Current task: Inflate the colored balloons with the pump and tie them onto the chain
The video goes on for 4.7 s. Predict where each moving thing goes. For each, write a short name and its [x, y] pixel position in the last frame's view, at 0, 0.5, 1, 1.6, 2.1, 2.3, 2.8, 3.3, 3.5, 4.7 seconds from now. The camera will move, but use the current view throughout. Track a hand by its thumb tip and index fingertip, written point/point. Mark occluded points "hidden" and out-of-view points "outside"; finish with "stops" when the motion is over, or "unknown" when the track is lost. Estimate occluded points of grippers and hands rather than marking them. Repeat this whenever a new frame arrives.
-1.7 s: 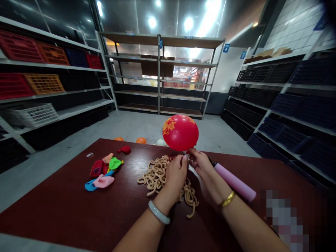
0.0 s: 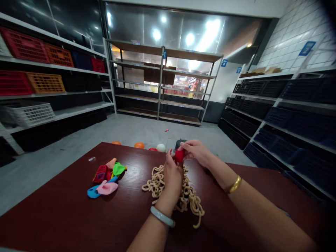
plain red balloon: [180, 155] [188, 168] [162, 156] [162, 156] [172, 158] [173, 158] [175, 155] [175, 153] [174, 154] [164, 147]
pink hand pump with black nozzle: [232, 186] [230, 184] [208, 170] [197, 180] [199, 180] [200, 180] [202, 179] [200, 180] stops
left hand: [181, 160]/[173, 150] [192, 161]/[194, 163] [165, 153]/[167, 149] [171, 152]/[173, 151] [186, 157]/[184, 157] [186, 157]/[186, 157] [188, 158]/[189, 156] [183, 155]/[188, 155] [186, 156]/[188, 157] [178, 153]/[182, 156]
right hand: [180, 143]/[179, 150] [220, 164]/[218, 160] [208, 176]/[208, 163] [198, 186]/[195, 172] [202, 186]/[200, 170] [202, 184]/[200, 170] [204, 184]/[201, 170] [204, 183]/[202, 168] [203, 185]/[201, 169] [206, 188]/[200, 168]

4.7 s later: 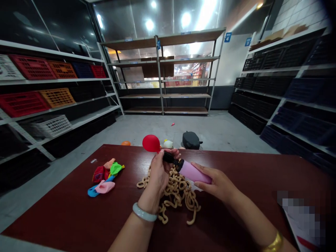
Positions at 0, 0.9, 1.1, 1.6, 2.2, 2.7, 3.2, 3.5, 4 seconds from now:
plain red balloon: [151, 143] [124, 144] [145, 143] [126, 143] [147, 145] [146, 145] [123, 145] [151, 145] [117, 142]
pink hand pump with black nozzle: [194, 173] [199, 180] [194, 179] [196, 182] [196, 180] [192, 178] [201, 178] [197, 179] [195, 182]
left hand: [164, 149]/[169, 151] [142, 146]/[144, 149] [160, 149]/[162, 152] [145, 147]/[147, 151] [165, 153]/[166, 157] [164, 152]/[165, 156] [147, 148]/[148, 151] [170, 155]/[171, 159] [142, 145]/[144, 150]
right hand: [197, 184]/[192, 162] [201, 188]/[192, 168] [196, 186]/[190, 165] [199, 191]/[190, 169] [198, 188]/[189, 168] [188, 188]/[191, 173] [197, 188]/[198, 174] [192, 188]/[195, 174] [192, 193]/[191, 176]

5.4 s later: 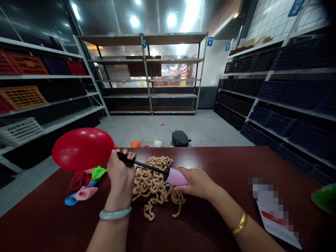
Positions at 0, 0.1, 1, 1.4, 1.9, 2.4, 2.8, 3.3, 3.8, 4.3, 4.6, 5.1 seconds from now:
plain red balloon: [83, 148] [89, 148] [125, 142] [90, 145] [134, 143] [100, 146] [97, 146] [129, 146] [109, 143] [138, 140] [140, 153] [104, 141]
pink hand pump with black nozzle: [180, 178] [181, 178] [179, 175] [181, 177] [183, 175] [179, 178] [185, 176] [181, 176] [184, 175] [183, 172] [183, 174] [189, 176]
left hand: [119, 148]/[121, 151] [121, 149]/[123, 152] [151, 151]/[151, 156] [122, 146]/[123, 150] [158, 155]/[160, 159] [133, 150]/[135, 154] [132, 150]/[132, 153] [158, 157]/[158, 160] [138, 148]/[138, 151] [153, 153]/[155, 156] [156, 155]/[159, 158] [132, 147]/[134, 151]
right hand: [176, 190]/[176, 174] [178, 189]/[179, 174] [175, 187]/[176, 171] [177, 189]/[177, 173] [179, 185]/[180, 171] [177, 189]/[176, 175] [183, 184]/[183, 173] [178, 184]/[180, 172] [182, 186]/[181, 171] [180, 186]/[182, 169] [179, 185]/[181, 168] [187, 187]/[187, 176]

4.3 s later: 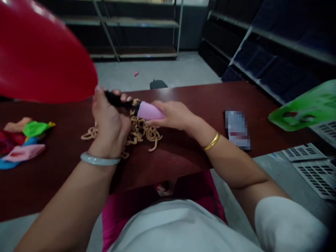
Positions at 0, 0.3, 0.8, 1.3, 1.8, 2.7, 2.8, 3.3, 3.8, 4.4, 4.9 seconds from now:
plain red balloon: [39, 52] [64, 84] outside [22, 61] [31, 55] outside [24, 56] outside outside outside hidden
pink hand pump with black nozzle: [153, 112] [153, 113] [160, 114] [163, 115] [154, 119] [157, 119] [156, 118] [149, 119] [153, 115] [147, 116] [151, 116]
left hand: [100, 88]/[104, 93] [106, 91]/[112, 96] [54, 82]/[61, 87] [100, 87]/[106, 94] [97, 84]/[105, 93] [95, 87]/[104, 94] [104, 90]/[112, 96] [29, 72]/[44, 84] [45, 76]/[62, 86] [89, 85]/[97, 93] [5, 75]/[19, 84]
right hand: [149, 126]/[152, 110] [149, 125]/[152, 109] [158, 125]/[159, 116] [157, 125]/[159, 116] [150, 127]/[151, 117] [152, 127]/[154, 119] [151, 127]/[153, 118] [147, 131]/[147, 117] [152, 125]/[153, 112] [146, 128]/[146, 113] [150, 128]/[151, 115]

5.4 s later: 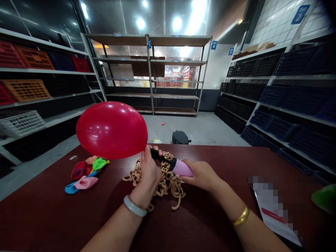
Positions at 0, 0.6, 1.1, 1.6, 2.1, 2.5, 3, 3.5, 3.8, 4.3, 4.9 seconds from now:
plain red balloon: [112, 130] [118, 127] [81, 142] [120, 135] [93, 138] [83, 143] [117, 138] [122, 137] [121, 131] [143, 122] [152, 116]
pink hand pump with black nozzle: [185, 169] [179, 170] [188, 173] [183, 170] [182, 171] [187, 169] [184, 168] [185, 171] [193, 166] [206, 164] [215, 175]
left hand: [151, 145]/[152, 148] [149, 143]/[150, 148] [127, 139]/[131, 144] [158, 148]/[160, 152] [134, 139]/[137, 143] [132, 141]/[135, 144] [158, 149]/[160, 151] [156, 148]/[159, 151] [148, 146]/[150, 147] [153, 148]/[151, 153] [160, 147]/[160, 150]
right hand: [181, 178]/[182, 165] [176, 181]/[178, 168] [183, 181]/[184, 171] [179, 179]/[181, 166] [179, 181]/[180, 168] [184, 177]/[185, 165] [180, 177]/[182, 163] [183, 178]/[177, 159] [191, 171]/[186, 155] [204, 169]/[202, 156] [181, 205]/[180, 203]

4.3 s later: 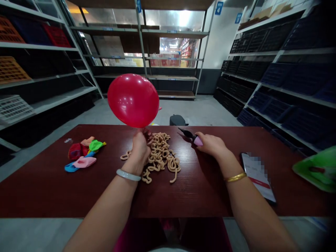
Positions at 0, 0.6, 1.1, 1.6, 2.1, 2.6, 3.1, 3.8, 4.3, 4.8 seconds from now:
plain red balloon: [133, 101] [142, 93] [142, 103] [154, 101] [151, 106] [145, 98] [157, 103] [169, 103] [157, 112] [164, 103]
pink hand pump with black nozzle: [200, 142] [209, 148] stops
short beige cord piece: hidden [170, 163] [191, 133] [169, 136] [162, 134] [159, 133] [158, 131] [157, 132] [158, 132] [162, 139]
left hand: [146, 128]/[145, 133] [154, 127]/[153, 130] [161, 128]/[160, 134] [167, 133]/[167, 139] [163, 132]/[166, 134] [159, 129]/[163, 135] [163, 131]/[163, 134] [162, 134]/[157, 138] [160, 130]/[159, 135] [168, 138]/[170, 137]
right hand: [198, 147]/[197, 135] [175, 177]/[174, 176] [196, 126]/[192, 126] [170, 139]/[170, 140] [165, 137]/[165, 137] [163, 135]/[162, 135] [154, 127]/[152, 127] [156, 134]/[152, 139] [164, 132]/[167, 135] [168, 136]/[164, 137]

